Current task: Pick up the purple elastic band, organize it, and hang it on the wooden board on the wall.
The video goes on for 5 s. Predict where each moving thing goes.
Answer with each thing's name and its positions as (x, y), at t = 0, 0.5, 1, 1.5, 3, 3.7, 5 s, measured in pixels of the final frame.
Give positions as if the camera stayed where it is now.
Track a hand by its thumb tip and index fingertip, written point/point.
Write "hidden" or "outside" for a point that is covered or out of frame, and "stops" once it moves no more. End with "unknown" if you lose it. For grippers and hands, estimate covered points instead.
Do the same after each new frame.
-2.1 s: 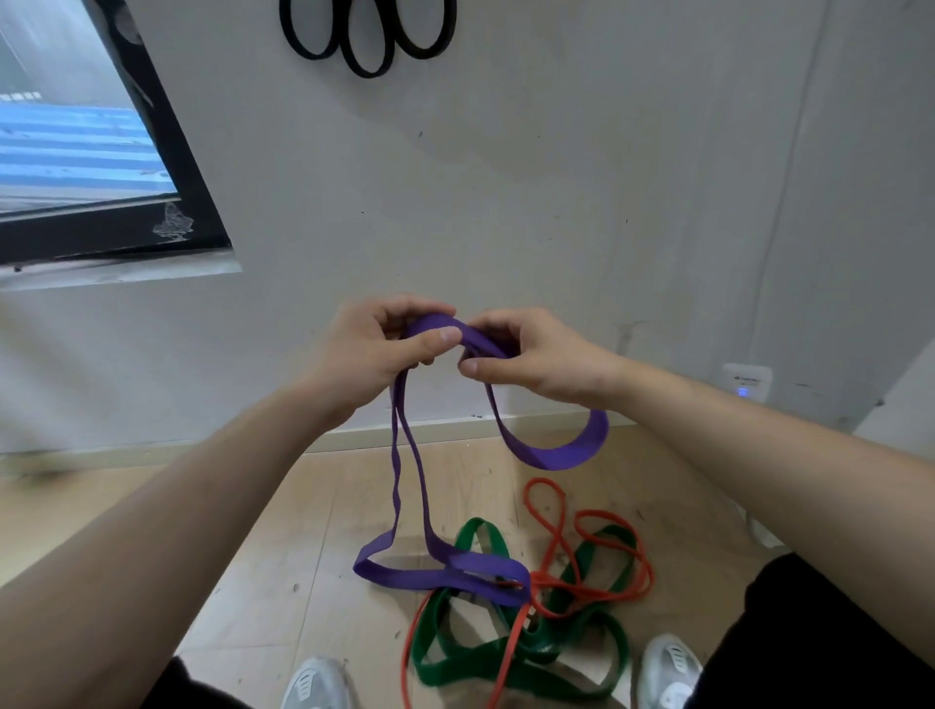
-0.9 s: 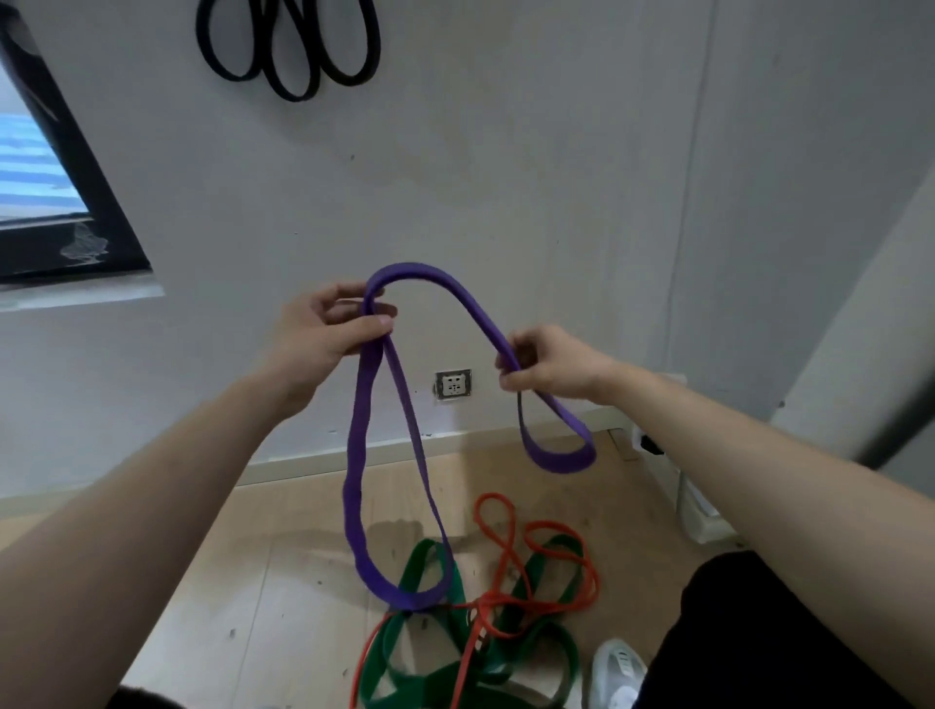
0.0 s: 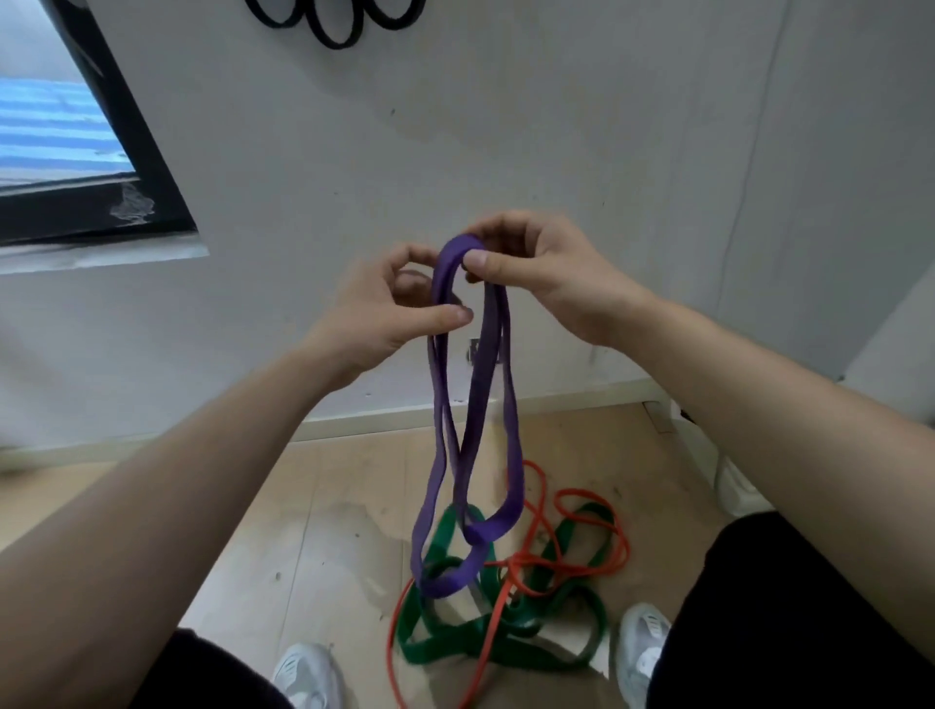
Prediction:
purple elastic band: (459, 249) (469, 255) (457, 281) (438, 303) (508, 312) (446, 338) (438, 277)
left hand: (469, 320)/(453, 273) (462, 292)/(461, 257) (470, 335)/(460, 305) (445, 330)/(446, 295) (498, 350)/(495, 335) (450, 369)/(446, 349) (435, 300)/(425, 278)
right hand: (471, 262)/(461, 244) (491, 304)/(484, 287) (470, 287)/(468, 271) (452, 313)/(448, 297) (647, 268)/(627, 262) (460, 366)/(462, 350) (507, 347)/(496, 325)

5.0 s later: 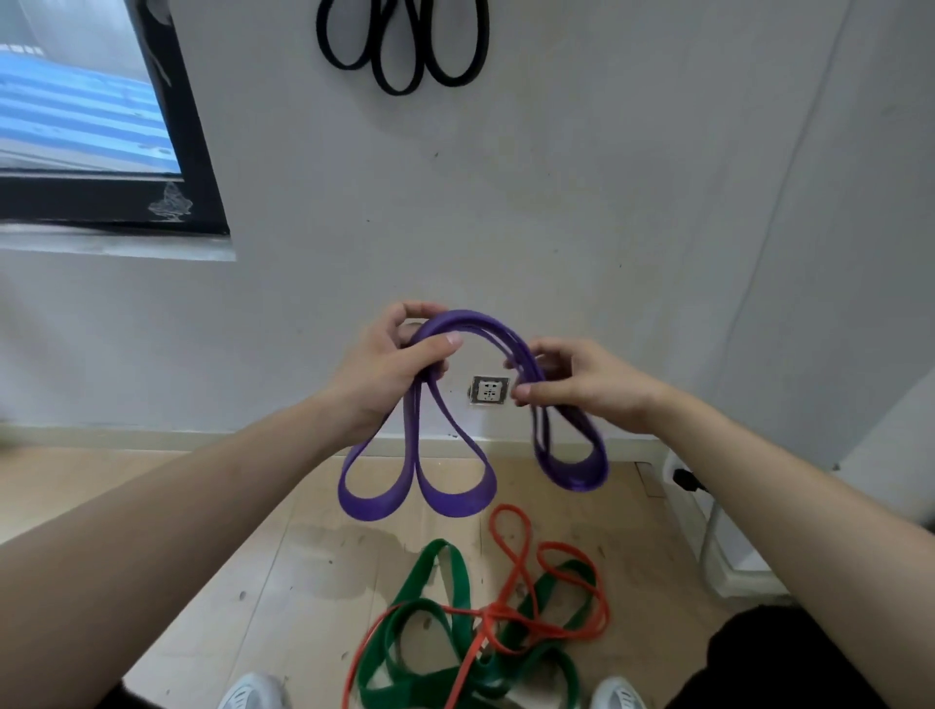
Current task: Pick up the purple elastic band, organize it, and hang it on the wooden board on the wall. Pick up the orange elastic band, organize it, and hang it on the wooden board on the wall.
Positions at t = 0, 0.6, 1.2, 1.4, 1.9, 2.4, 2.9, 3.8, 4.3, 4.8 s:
purple elastic band: (465, 320) (469, 288) (514, 97) outside outside outside outside (491, 86) stops
left hand: (456, 341)/(448, 317) (464, 304)/(460, 281) (484, 74)/(451, 80) outside outside outside outside (442, 254)/(458, 237) (436, 586)/(448, 580) outside/(477, 688)
right hand: (519, 395)/(510, 371) (491, 352)/(484, 329) (577, 71)/(588, 59) outside outside outside outside (551, 234)/(547, 226) (518, 569)/(515, 560) (506, 695)/(501, 646)

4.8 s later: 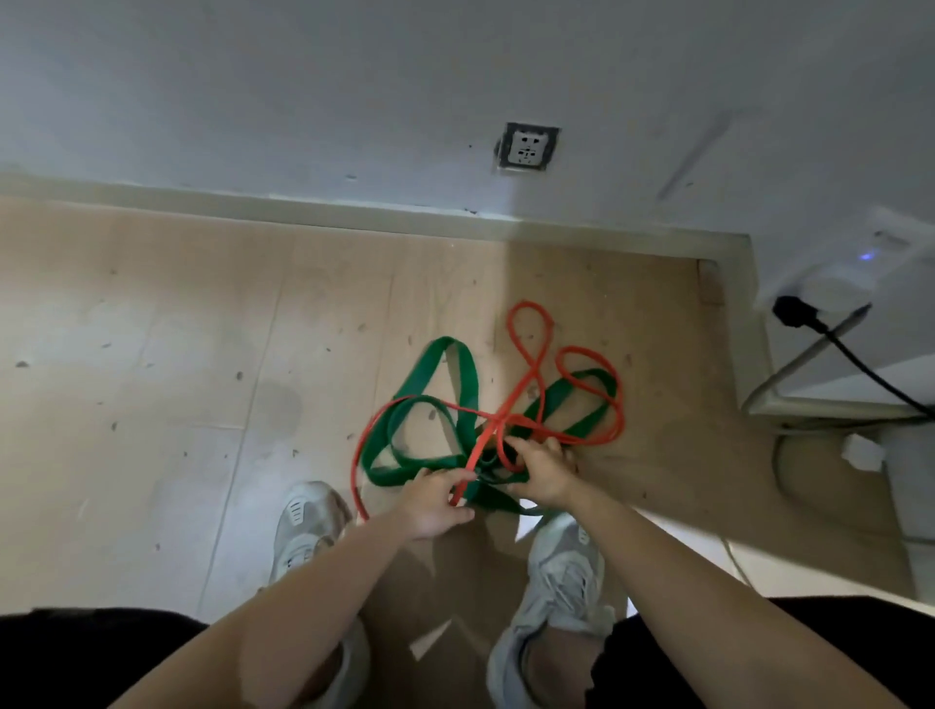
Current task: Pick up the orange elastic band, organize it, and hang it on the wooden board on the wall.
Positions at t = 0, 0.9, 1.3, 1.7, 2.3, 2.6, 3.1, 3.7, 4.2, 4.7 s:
orange elastic band: (497, 424) outside outside hidden (390, 426) (429, 420) (485, 375) hidden hidden (624, 428)
left hand: (475, 515)/(478, 480) (365, 186)/(382, 176) outside outside outside outside outside (466, 223)/(484, 150) (383, 46)/(402, 31) (226, 52)/(252, 54)
right hand: (505, 487)/(506, 444) (623, 320)/(615, 314) (574, 191)/(556, 153) (463, 118)/(449, 126) (458, 180)/(460, 154) (467, 196)/(471, 189) (515, 125)/(492, 147) (488, 173)/(449, 251) (498, 250)/(485, 224) (551, 133)/(532, 149)

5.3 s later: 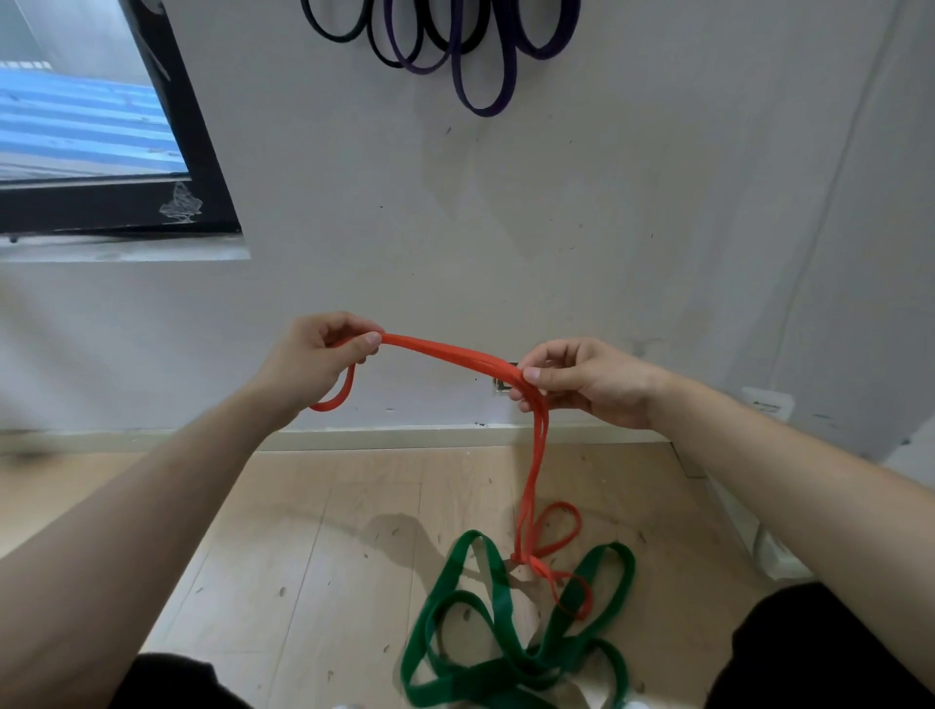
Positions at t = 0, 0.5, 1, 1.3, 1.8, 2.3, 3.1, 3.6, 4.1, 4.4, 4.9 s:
orange elastic band: (539, 431) (543, 414) (523, 427) (511, 404) (534, 373) (514, 389) (560, 391) (556, 394) (514, 364) (525, 314) (527, 365)
left hand: (374, 335)/(383, 336) (416, 421)/(419, 405) (496, 358)/(498, 353) (432, 294)/(437, 287) (370, 293)/(378, 290) (366, 285)/(373, 279) (482, 434)/(478, 433) (508, 370)/(509, 369) (412, 296)/(421, 299) (439, 342)/(438, 335) (496, 338)/(501, 335)
right hand: (524, 377)/(515, 380) (527, 358)/(518, 359) (509, 364)/(494, 370) (506, 425)/(497, 419) (525, 345)/(520, 356) (517, 382)/(519, 408) (538, 312)/(541, 342) (524, 349)/(528, 384) (531, 378)/(536, 408) (540, 326)/(548, 354) (519, 352)/(525, 388)

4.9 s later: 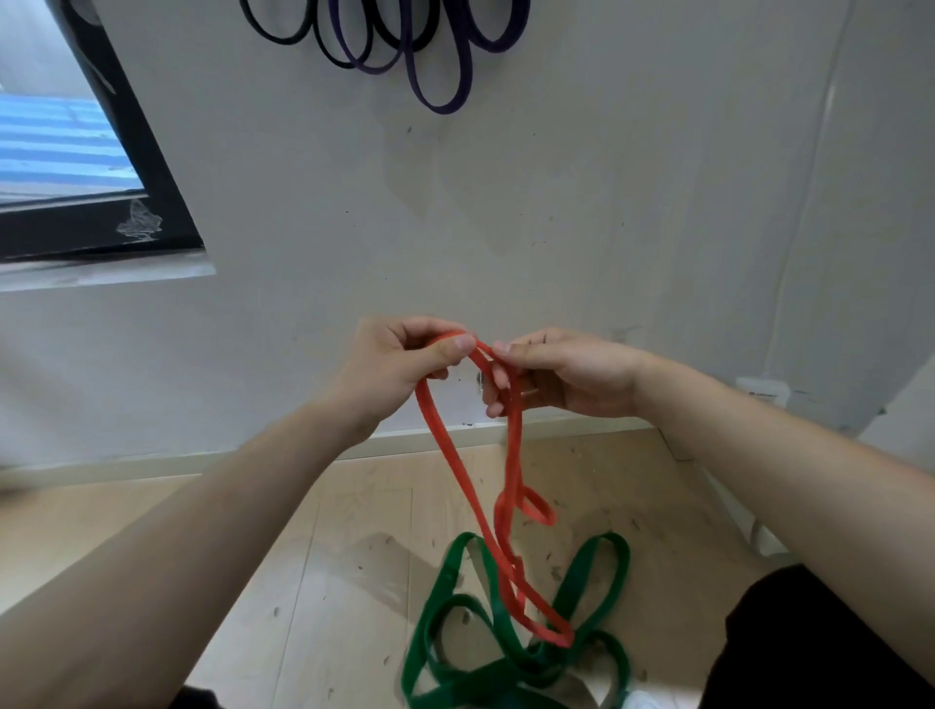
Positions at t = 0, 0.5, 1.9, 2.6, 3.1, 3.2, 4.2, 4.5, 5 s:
orange elastic band: (500, 365) (453, 348) (507, 412) (532, 416) (542, 427) (516, 390) (519, 441) (536, 471) (557, 470)
left hand: (465, 340)/(471, 337) (377, 296)/(390, 296) (471, 365)/(455, 377) (448, 482)/(450, 496) (461, 472)/(470, 470) (495, 448)/(502, 434) (515, 486)/(505, 487) (516, 546)/(518, 532) (465, 597)/(469, 600)
right hand: (491, 353)/(499, 389) (506, 386)/(516, 415) (521, 334)/(510, 360) (563, 310)/(556, 327) (544, 329)/(538, 347) (531, 339)/(523, 359) (560, 334)/(546, 346) (596, 318)/(587, 327) (643, 329)/(637, 333)

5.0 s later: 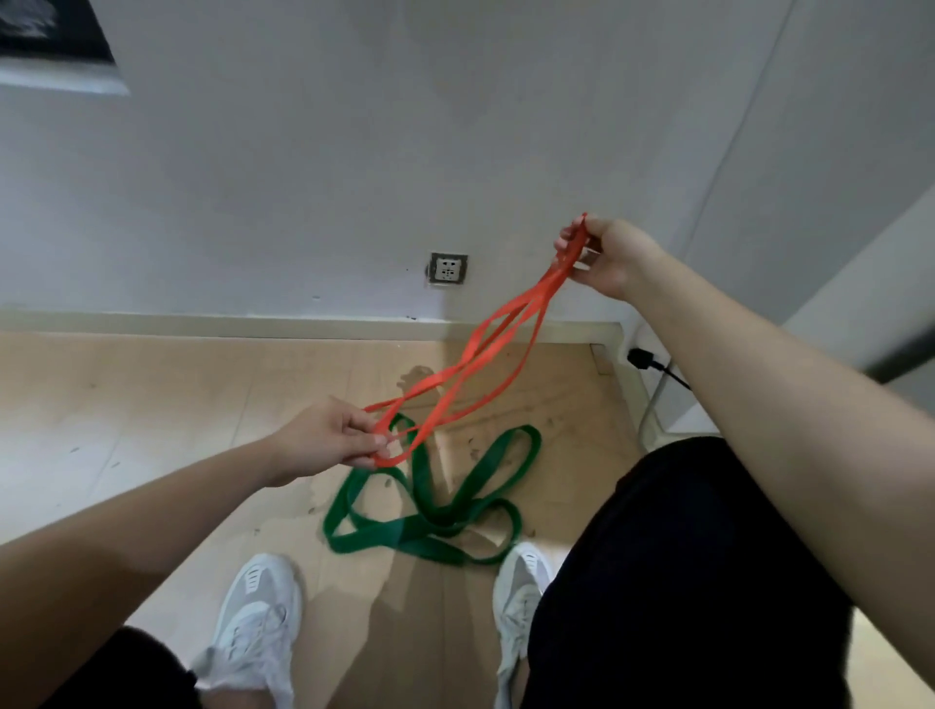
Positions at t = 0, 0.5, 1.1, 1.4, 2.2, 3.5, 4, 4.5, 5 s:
orange elastic band: (482, 348) (502, 340) (476, 350) (433, 353) (386, 222) (367, 314) (357, 302) (308, 289) (303, 284)
left hand: (382, 447)/(386, 450) (370, 427)/(354, 415) (461, 285)/(452, 230) (434, 271)/(441, 265) (370, 244)/(370, 231) (421, 226)/(427, 216) (388, 166)/(391, 164) (328, 142)/(330, 147) (322, 159)/(326, 163)
right hand: (586, 227)/(579, 227) (562, 213)/(553, 219) (473, 249)/(473, 272) (455, 242)/(451, 268) (475, 238)/(480, 264) (452, 227)/(441, 267) (447, 275)/(448, 264) (469, 224)/(465, 225) (507, 241)/(514, 237)

